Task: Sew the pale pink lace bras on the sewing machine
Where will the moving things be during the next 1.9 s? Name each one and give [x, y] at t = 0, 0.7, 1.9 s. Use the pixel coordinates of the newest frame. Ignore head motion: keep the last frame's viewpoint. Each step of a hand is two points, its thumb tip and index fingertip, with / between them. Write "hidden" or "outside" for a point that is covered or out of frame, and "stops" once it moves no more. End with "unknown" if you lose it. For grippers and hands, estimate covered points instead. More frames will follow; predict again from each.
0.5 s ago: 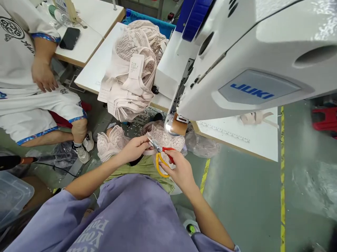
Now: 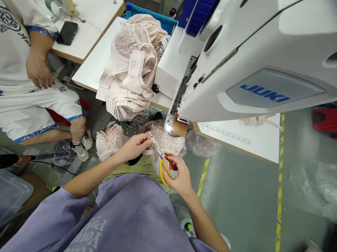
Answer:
red and yellow handled scissors: [165, 162] [173, 163] [240, 121]
pale pink lace bra: [165, 143] [163, 148] [182, 153]
left hand: [154, 140]/[152, 147] [153, 139]/[151, 144] [181, 137]/[174, 146]
right hand: [164, 171]/[166, 157] [173, 166]/[173, 158] [192, 133]/[191, 133]

